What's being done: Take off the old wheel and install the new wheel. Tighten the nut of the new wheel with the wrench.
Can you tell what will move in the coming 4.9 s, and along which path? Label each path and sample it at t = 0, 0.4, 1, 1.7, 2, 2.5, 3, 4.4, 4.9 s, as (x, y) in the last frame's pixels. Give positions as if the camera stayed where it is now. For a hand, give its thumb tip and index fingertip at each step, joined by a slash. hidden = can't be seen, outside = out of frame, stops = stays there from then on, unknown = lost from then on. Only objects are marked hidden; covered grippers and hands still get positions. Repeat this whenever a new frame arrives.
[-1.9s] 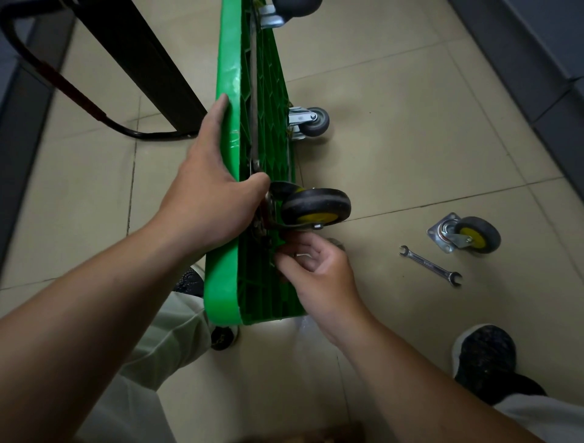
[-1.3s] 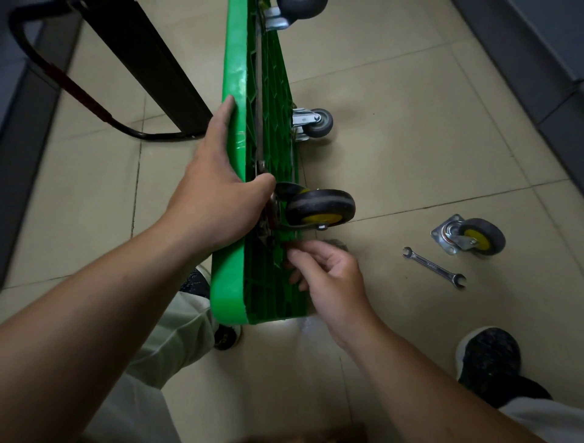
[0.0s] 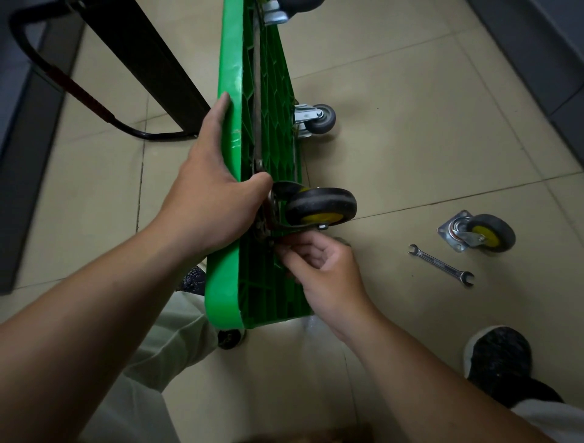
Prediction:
silver open-end wrench: (441, 265) (441, 265) (431, 245) (410, 265) (409, 248) hidden hidden hidden hidden
left hand: (261, 172)/(221, 83) (261, 166)/(227, 83) (252, 171)/(237, 84) (251, 172)/(236, 89) (257, 166)/(234, 77) (253, 147)/(219, 83) (250, 157)/(216, 94) (251, 158)/(222, 91) (251, 159)/(223, 94)
right hand: (278, 246)/(279, 243) (392, 258)/(401, 245) (431, 284)/(439, 261) (415, 290)/(420, 294) (410, 274)/(412, 272) (364, 217)/(332, 225) (357, 205)/(330, 204) (371, 228)/(344, 232) (334, 313)/(307, 291)

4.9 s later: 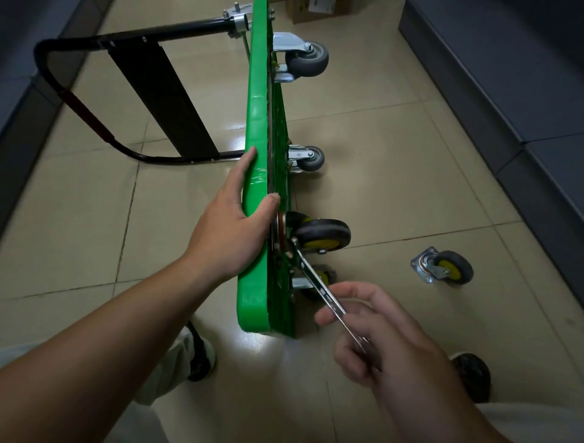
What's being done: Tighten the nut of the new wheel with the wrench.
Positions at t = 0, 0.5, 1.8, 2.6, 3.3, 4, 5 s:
silver open-end wrench: (330, 301) (306, 303) (279, 316) (300, 292) (299, 315) (301, 302) (307, 245)
left hand: (277, 193)/(256, 141) (275, 193)/(255, 144) (276, 196)/(251, 141) (271, 215)/(251, 143) (277, 213)/(255, 141) (276, 211)/(253, 143) (274, 188)/(253, 139)
right hand: (340, 319)/(321, 300) (303, 308)/(288, 276) (274, 318)/(271, 293) (304, 310)/(291, 296) (298, 318)/(284, 330) (302, 303)/(278, 308) (275, 264)/(275, 240)

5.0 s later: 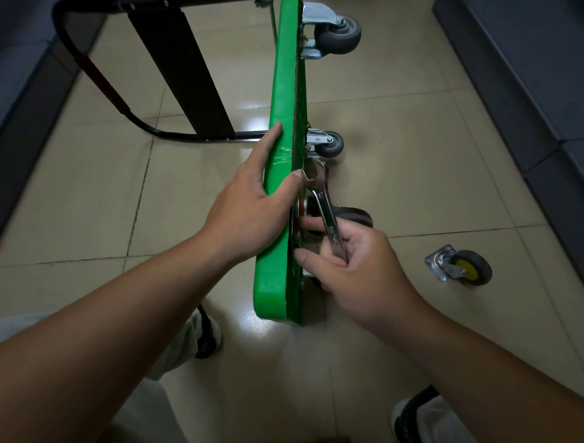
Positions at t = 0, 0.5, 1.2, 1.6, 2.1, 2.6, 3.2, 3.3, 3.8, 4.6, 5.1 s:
silver open-end wrench: (333, 233) (332, 222) (364, 234) (312, 291) (306, 301) (291, 302) (318, 194) (318, 176) (325, 178) (300, 299) (295, 302)
left hand: (303, 170)/(282, 115) (301, 171)/(281, 117) (298, 167)/(278, 116) (297, 169)/(277, 118) (300, 169)/(280, 118) (301, 168)/(280, 116) (290, 160)/(279, 118) stops
right hand: (298, 251)/(299, 225) (305, 230)/(309, 231) (366, 235)/(358, 225) (314, 323)/(301, 317) (308, 329)/(296, 328) (294, 327)/(281, 332) (309, 183)/(313, 181) (315, 154)/(315, 157) (325, 154)/(318, 150) (299, 314)/(291, 303) (291, 318)/(287, 314)

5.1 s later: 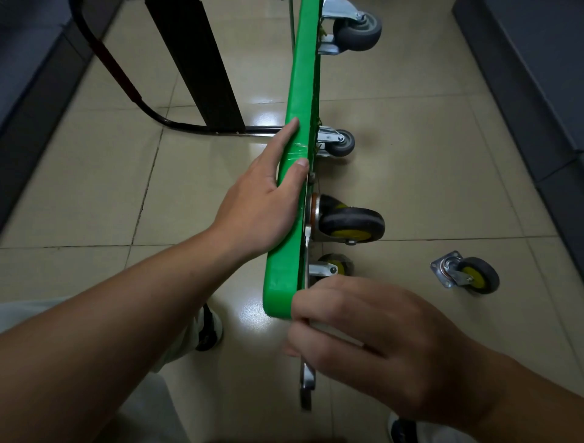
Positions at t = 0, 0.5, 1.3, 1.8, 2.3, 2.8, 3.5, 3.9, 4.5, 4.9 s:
silver open-end wrench: (307, 301) (300, 295) (326, 157) (328, 157) (315, 229) (301, 301) (336, 214) (345, 163) (318, 298) (300, 301)
left hand: (302, 156)/(296, 112) (303, 156)/(299, 110) (286, 151)/(292, 114) (287, 150)/(293, 112) (289, 152)/(295, 110) stops
right hand: (302, 318)/(299, 314) (299, 309)/(290, 304) (323, 130)/(318, 129) (326, 130)/(320, 127) unknown

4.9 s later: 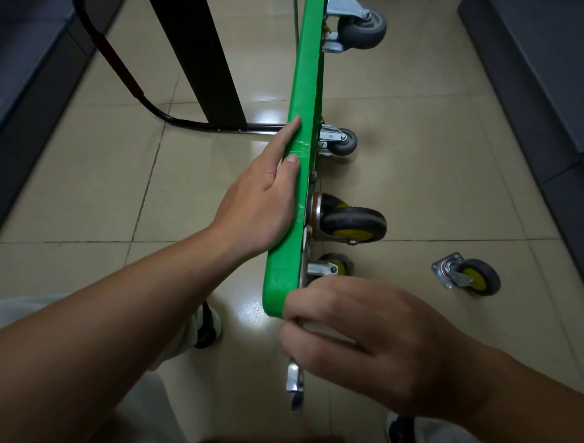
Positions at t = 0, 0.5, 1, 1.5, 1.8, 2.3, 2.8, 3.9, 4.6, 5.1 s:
silver open-end wrench: (300, 301) (307, 297) (339, 228) (353, 182) (363, 211) (320, 291) (310, 297) (333, 163) (313, 301) (303, 301)
right hand: (301, 313)/(292, 316) (306, 320)/(287, 299) (330, 234)/(328, 216) (366, 156)/(354, 159) (369, 200)/(359, 191) (320, 304)/(305, 280) (311, 307)/(297, 288) (335, 138)/(327, 136) (312, 311)/(299, 298) (304, 309)/(292, 301)

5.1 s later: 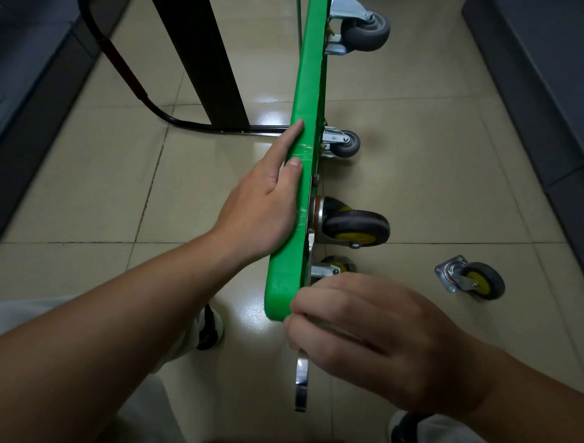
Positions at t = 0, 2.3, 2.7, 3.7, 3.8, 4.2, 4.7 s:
silver open-end wrench: (306, 306) hidden hidden (360, 186) (367, 194) (323, 314) (310, 314)

